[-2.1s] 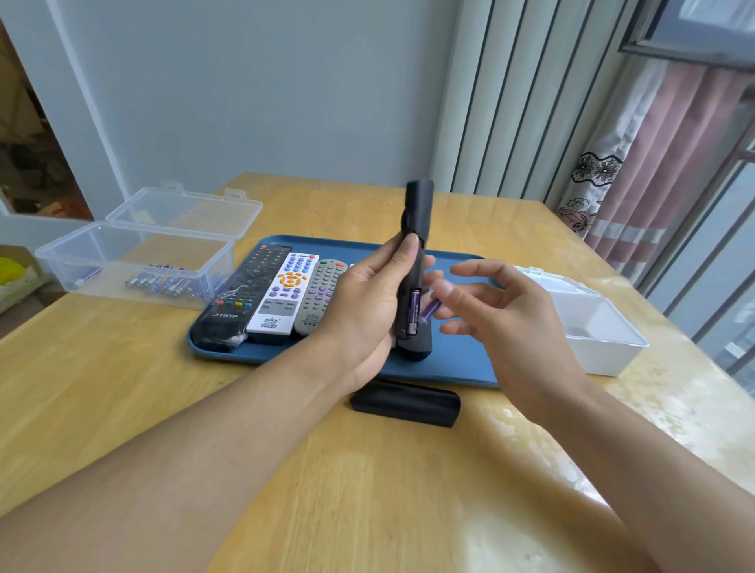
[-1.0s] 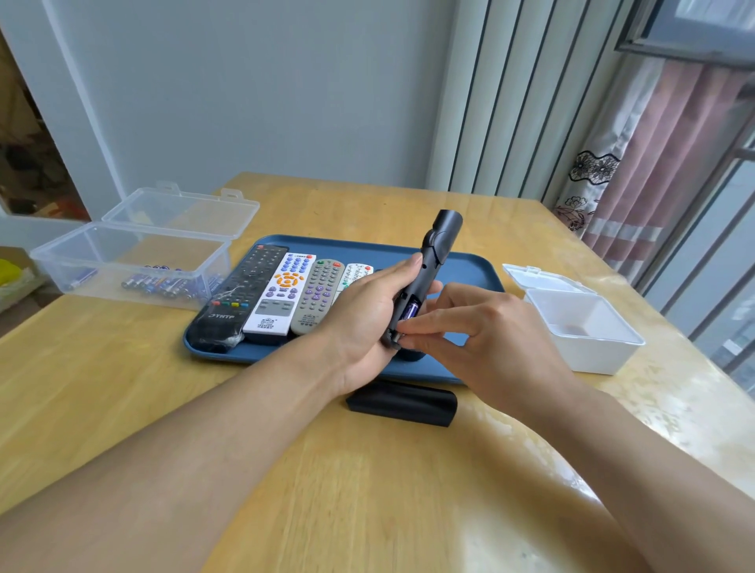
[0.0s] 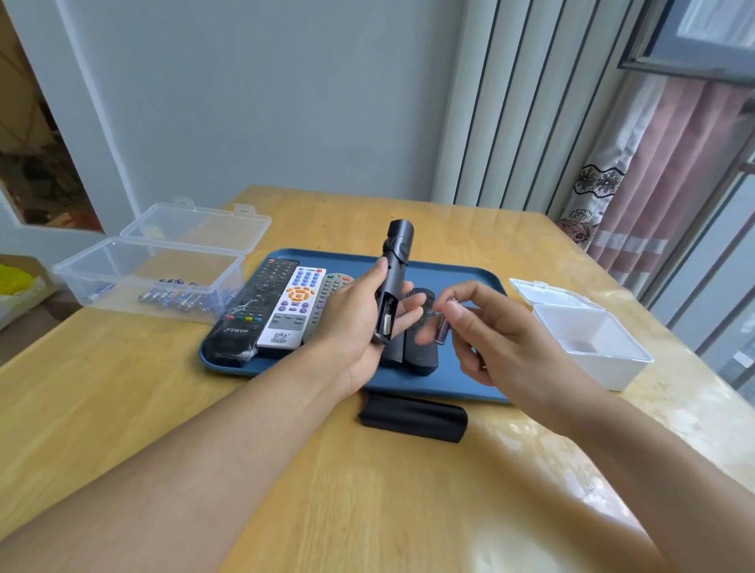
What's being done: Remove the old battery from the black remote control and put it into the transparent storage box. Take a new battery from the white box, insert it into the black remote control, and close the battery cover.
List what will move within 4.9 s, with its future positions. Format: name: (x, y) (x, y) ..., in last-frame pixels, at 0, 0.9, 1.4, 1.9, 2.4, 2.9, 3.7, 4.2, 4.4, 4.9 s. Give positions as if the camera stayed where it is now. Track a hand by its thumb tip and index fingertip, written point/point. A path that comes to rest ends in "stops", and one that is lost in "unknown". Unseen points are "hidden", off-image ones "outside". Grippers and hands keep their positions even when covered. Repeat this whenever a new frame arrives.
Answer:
slim black remote control: (393, 280) (380, 269) (152, 192) (32, 201) (34, 204) (234, 212) (499, 279) (509, 304) (505, 299) (516, 293)
purple battery: hidden (477, 324) (316, 262) hidden hidden hidden hidden hidden hidden hidden
purple battery: (444, 325) (458, 327) (301, 266) (134, 265) (149, 278) hidden hidden hidden hidden hidden
white lidded box: (592, 343) (592, 343) (592, 343) (592, 343) (592, 343) (592, 343) (592, 343) (610, 317) (611, 316) (622, 321)
left hand: (387, 261)/(402, 275) (361, 251)/(390, 262) (122, 182)/(160, 184) (3, 197)/(41, 195) (4, 202)/(40, 198) (231, 218)/(248, 206) (517, 288)/(526, 268) (556, 332)/(531, 292) (549, 343)/(523, 281) (546, 339)/(541, 280)
right hand: (448, 307)/(435, 318) (464, 340)/(443, 325) (303, 279)/(286, 273) (149, 267)/(129, 276) (173, 241)/(139, 268) (414, 232)/(391, 235) (590, 280)/(608, 277) (608, 263)/(619, 262) (618, 265)/(621, 265) (617, 270)/(616, 279)

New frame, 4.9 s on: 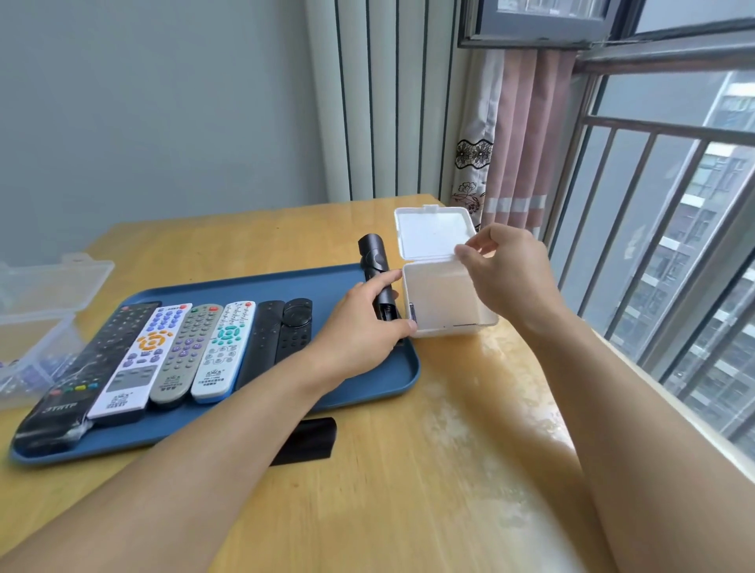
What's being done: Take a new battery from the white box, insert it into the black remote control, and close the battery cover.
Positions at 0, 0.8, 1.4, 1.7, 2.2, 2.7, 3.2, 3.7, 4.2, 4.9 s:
slim black remote control: (380, 284) (379, 271) (380, 272) (380, 274) (380, 274) (383, 282) (380, 287) (383, 301) (334, 273) (285, 282)
purple battery: (462, 326) (462, 326) hidden hidden hidden (429, 326) (427, 318) (427, 305) (435, 255) (335, 302)
purple battery: (412, 313) hidden hidden hidden hidden hidden (437, 316) (434, 303) (443, 266) (383, 294)
white lidded box: (447, 294) (439, 295) (443, 281) (440, 283) (438, 283) (437, 287) (428, 293) (428, 309) stops
left hand: (414, 322)/(402, 265) (419, 327)/(402, 262) (424, 327)/(402, 261) (422, 326)/(403, 258) (423, 326)/(401, 261) (417, 320)/(401, 261) (401, 310)/(397, 264) (402, 313)/(400, 276) (346, 271)/(316, 216) (284, 292)/(296, 276)
right hand: (463, 240)/(466, 248) (447, 264)/(436, 261) (454, 325)/(437, 322) (457, 317)/(415, 312) (421, 314)/(407, 303) (456, 324)/(416, 328) (420, 337)/(423, 321) (420, 316)/(425, 309) (429, 241)/(409, 238) (345, 308)/(344, 297)

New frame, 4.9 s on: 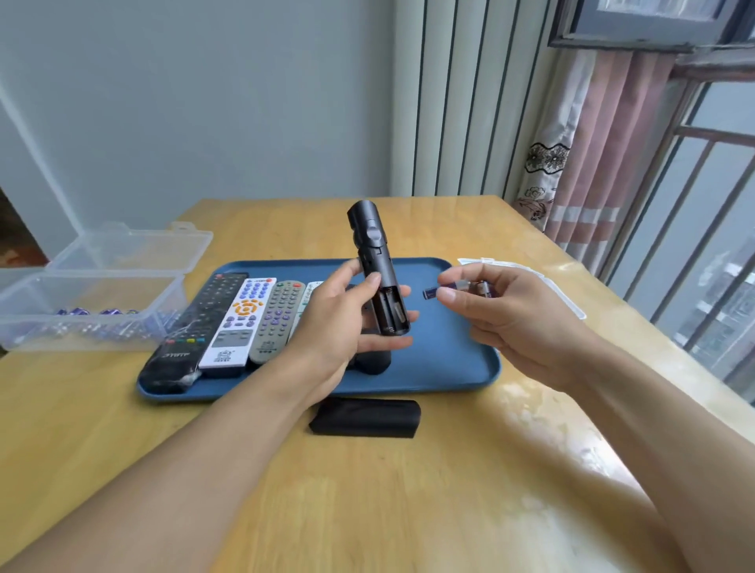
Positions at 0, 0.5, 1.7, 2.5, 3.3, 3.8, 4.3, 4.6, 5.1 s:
slim black remote control: (379, 267) (407, 285) (373, 280) (364, 279) (369, 287) (372, 286) (362, 286) (366, 280) (373, 282)
purple battery: (440, 291) (425, 302) (392, 324) (405, 315) (406, 320) (413, 321) (402, 321) (404, 320) (409, 323)
purple battery: (481, 288) (479, 298) (482, 320) (451, 299) (442, 295) (426, 304) (410, 313) (410, 312) (416, 317)
left hand: (378, 276)/(388, 262) (402, 290)/(421, 280) (388, 298)/(397, 290) (392, 294)/(388, 285) (391, 300)/(390, 295) (403, 301)/(394, 295) (398, 298)/(388, 293) (399, 295)/(391, 285) (406, 301)/(396, 291)
right hand: (445, 297)/(439, 287) (427, 308)/(445, 292) (460, 295)/(428, 287) (431, 301)/(419, 285) (437, 304)/(450, 285) (431, 316)/(438, 307) (422, 324)/(413, 310) (425, 323)/(427, 296) (420, 327)/(441, 315)

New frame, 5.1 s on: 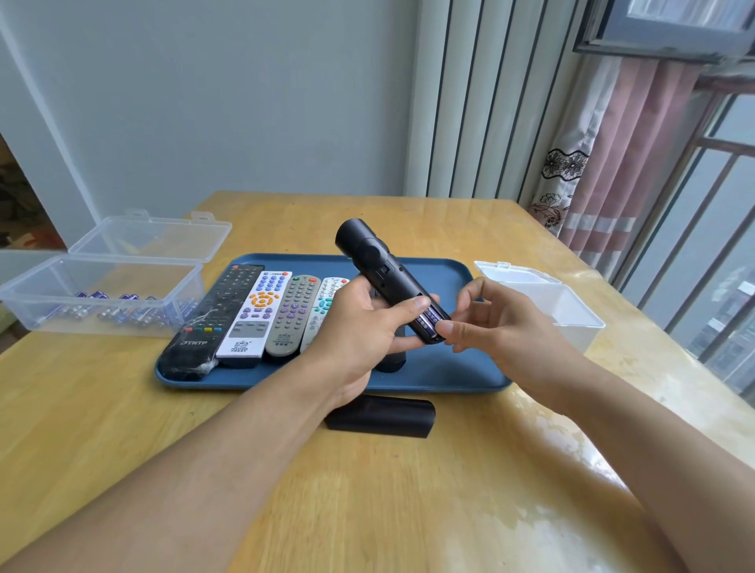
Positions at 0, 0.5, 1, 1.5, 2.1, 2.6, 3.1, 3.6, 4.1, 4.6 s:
slim black remote control: (393, 280) (353, 265) (351, 269) (347, 269) (394, 277) (383, 272) (380, 276) (380, 277) (382, 277) (465, 271)
black battery cover: (381, 416) (381, 416) (380, 439) (388, 426) (421, 299) (407, 294) (403, 296) (404, 297) (406, 296) hidden
purple battery: (427, 323) (396, 298) (385, 293) (382, 292) hidden hidden hidden hidden hidden hidden
purple battery: (434, 317) (402, 291) (390, 286) (388, 285) hidden hidden hidden hidden hidden hidden
left hand: (425, 301)/(415, 290) (388, 275)/(375, 272) (353, 252)/(365, 267) (339, 246)/(365, 267) (413, 280)/(416, 280) (399, 273)/(365, 243) (395, 275)/(337, 224) (396, 275)/(338, 225) (395, 275)/(338, 229) (382, 290)/(391, 269)
right hand: (438, 327)/(459, 316) (407, 393)/(422, 366) (392, 465)/(392, 409) (407, 447)/(396, 403) (418, 324)/(439, 306) (439, 308)/(433, 320) (438, 304)/(421, 312) (439, 305)/(423, 312) (441, 302)/(430, 309) (469, 285)/(467, 260)

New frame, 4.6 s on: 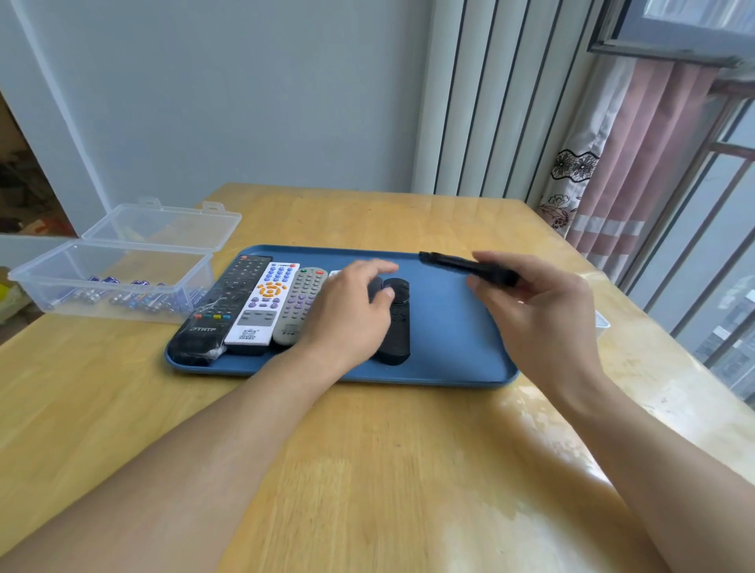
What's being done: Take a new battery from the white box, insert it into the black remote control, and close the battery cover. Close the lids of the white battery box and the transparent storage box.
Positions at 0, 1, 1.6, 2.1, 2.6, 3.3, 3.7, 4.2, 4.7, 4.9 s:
slim black remote control: (472, 267) (422, 310) stops
white lidded box: (599, 321) (599, 321) (549, 316) (545, 311) (548, 317) (541, 316) (541, 314) (549, 312) stops
transparent storage box: (118, 279) (118, 279) (118, 279) (118, 279) (118, 279) (118, 279) (118, 279) (118, 279) (159, 279) (140, 278)
left hand: (388, 283)/(398, 263) (398, 305)/(393, 285) (473, 329)/(461, 300) (540, 395)/(534, 325) (547, 377)/(540, 293) (578, 384)/(541, 290) (579, 384)/(543, 287) (267, 286)/(254, 223) (140, 324)/(115, 260) (140, 324)/(106, 254)
right hand: (475, 280)/(474, 256) (426, 320)/(424, 312) (569, 272)/(565, 284) (593, 260)/(572, 246) (558, 284)/(568, 280) (577, 290)/(572, 292) (573, 290)/(573, 284) (357, 238)/(359, 217) (201, 206)/(214, 228) (194, 167)/(187, 205)

